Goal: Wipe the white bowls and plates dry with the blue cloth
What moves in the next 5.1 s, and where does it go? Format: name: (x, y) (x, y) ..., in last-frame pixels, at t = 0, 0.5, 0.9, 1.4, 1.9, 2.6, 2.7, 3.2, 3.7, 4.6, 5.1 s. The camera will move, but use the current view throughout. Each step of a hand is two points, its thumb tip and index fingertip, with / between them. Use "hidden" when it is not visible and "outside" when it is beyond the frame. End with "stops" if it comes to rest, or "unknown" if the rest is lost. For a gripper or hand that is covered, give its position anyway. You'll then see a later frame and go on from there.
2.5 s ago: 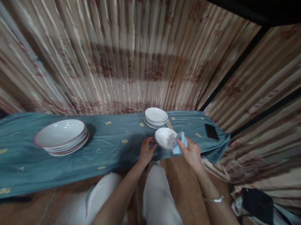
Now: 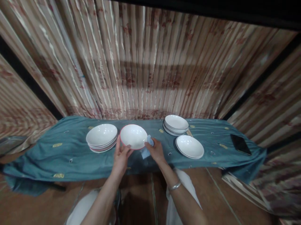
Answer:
light blue cloth: (148, 147) (146, 147) (149, 145) (144, 148) (154, 133) (152, 150) (149, 151) (148, 142) (154, 144) (149, 134) (153, 138)
white bowl with red rim and red markings: (134, 137) (147, 145) (151, 144) (151, 143) (152, 143) (153, 144) (153, 145) (153, 144) (152, 144) (154, 145) (153, 146)
left hand: (130, 144)/(120, 134) (142, 147)/(136, 140) (143, 141)/(143, 137) (140, 137)/(143, 137) (145, 142)/(144, 136) (143, 140)/(145, 136) (143, 139)/(146, 136) (144, 140)/(145, 136) (142, 140)/(144, 136) (144, 141)/(145, 136) (145, 143)/(146, 138)
right hand: (146, 141)/(147, 143) (148, 146)/(148, 138) (157, 148)/(150, 143) (147, 153)/(142, 145) (151, 144)/(149, 137) (153, 154)/(149, 151) (151, 154)/(147, 151) (148, 146)/(145, 140) (153, 150)/(150, 148) (149, 140)/(146, 133) (155, 137)/(154, 132)

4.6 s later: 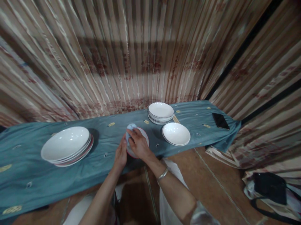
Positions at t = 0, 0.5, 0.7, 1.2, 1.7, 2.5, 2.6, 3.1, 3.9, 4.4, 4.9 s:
light blue cloth: (130, 131) (136, 134) (137, 135) (141, 137) (140, 138) (136, 138) (137, 138) (136, 145) (126, 155) (124, 142) (133, 136)
white bowl with red rim and red markings: (138, 142) (137, 144) (137, 144) (137, 145) (135, 147) (133, 150) (133, 149) (128, 142) (128, 141) (132, 139) (130, 141)
left hand: (125, 140)/(127, 134) (126, 143)/(127, 136) (126, 144)/(127, 137) (126, 146)/(126, 139) (122, 147)/(123, 143) (122, 148)/(121, 146) (122, 148)/(120, 146) (118, 145)/(114, 144) (118, 144)/(114, 142) (122, 144)/(121, 140) (123, 145)/(122, 141)
right hand: (130, 139)/(126, 130) (138, 132)/(137, 126) (141, 133)/(141, 128) (145, 137)/(146, 134) (145, 137)/(144, 134) (141, 138)/(139, 134) (141, 138)/(140, 134) (140, 144)/(141, 143) (129, 155)/(127, 156) (125, 143)/(122, 136) (132, 142)/(129, 134)

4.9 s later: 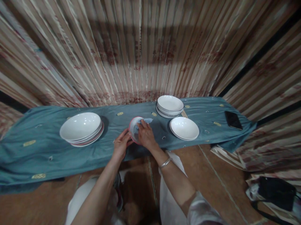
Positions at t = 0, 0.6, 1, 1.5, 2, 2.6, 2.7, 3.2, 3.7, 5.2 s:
light blue cloth: (140, 126) (136, 136) (137, 123) (145, 130) (136, 138) (147, 131) (154, 128) (153, 131) (151, 135) (123, 128)
white bowl with red rim and red markings: (138, 130) (139, 130) (138, 130) (139, 131) (139, 129) (140, 128) (145, 127) (140, 134) (135, 135) (127, 139)
left hand: (131, 133)/(130, 129) (131, 132)/(129, 129) (130, 133)/(130, 129) (131, 133)/(130, 129) (131, 132)/(130, 129) (132, 132)/(131, 128) (132, 132)/(131, 128) (124, 133)/(129, 132) (118, 135)/(123, 130) (122, 135)/(128, 137)
right hand: (139, 132)/(137, 124) (136, 135)/(130, 135) (138, 131)/(133, 121) (146, 133)/(143, 130) (135, 138)/(131, 137) (140, 132)/(138, 129) (146, 128)/(145, 127) (153, 125)/(149, 126) (147, 125)/(144, 127) (133, 136)/(129, 124)

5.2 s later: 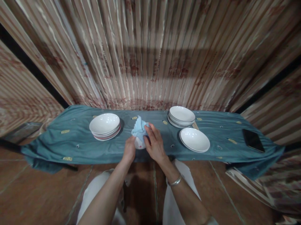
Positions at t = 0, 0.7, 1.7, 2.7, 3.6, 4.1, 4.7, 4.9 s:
light blue cloth: (139, 128) (138, 131) (150, 132) (151, 131) (145, 128) (151, 133) (153, 129) (154, 130)
left hand: (137, 135)/(141, 138) (134, 134)/(137, 134) (130, 132)/(135, 135) (138, 133)/(140, 133) (136, 133)/(137, 135) (134, 134)/(135, 136) (137, 134)/(140, 135) (138, 134)/(138, 132)
right hand: (146, 137)/(144, 126) (136, 137)/(133, 127) (153, 130)/(149, 125) (155, 129)/(154, 121) (145, 134)/(144, 124) (153, 129)/(151, 124) stops

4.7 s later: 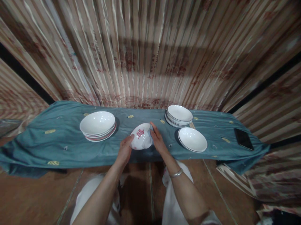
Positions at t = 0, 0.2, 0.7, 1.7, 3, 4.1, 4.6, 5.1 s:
light blue cloth: (151, 129) (152, 130) (146, 131) (147, 130) (142, 139) (144, 129) stops
white bowl with red rim and red markings: (142, 137) (142, 137) (137, 139) (136, 137) (135, 133) (139, 131) hidden hidden
left hand: (135, 135)/(137, 135) (136, 135)/(135, 132) (130, 135)/(132, 135) (127, 134)/(129, 135) (125, 132)/(130, 127) (133, 130)/(137, 129) unknown
right hand: (152, 130)/(150, 123) (152, 130)/(150, 123) (146, 134)/(147, 123) (147, 129)/(144, 124) (139, 146)/(143, 134) (144, 136)/(144, 126) (147, 132)/(147, 123) (145, 133)/(149, 124)

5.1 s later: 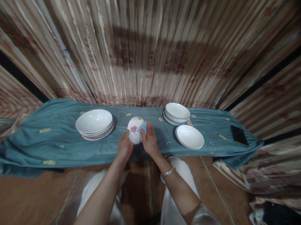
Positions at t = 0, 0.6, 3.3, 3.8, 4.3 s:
light blue cloth: (143, 129) (141, 134) (152, 123) (150, 129) (146, 131)
white bowl with red rim and red markings: hidden (135, 130) (143, 131) (137, 130) (134, 129)
right hand: (143, 131)/(147, 122) (141, 138)/(145, 128) (153, 123)/(149, 121) (151, 126)/(148, 124) (145, 133)/(146, 127)

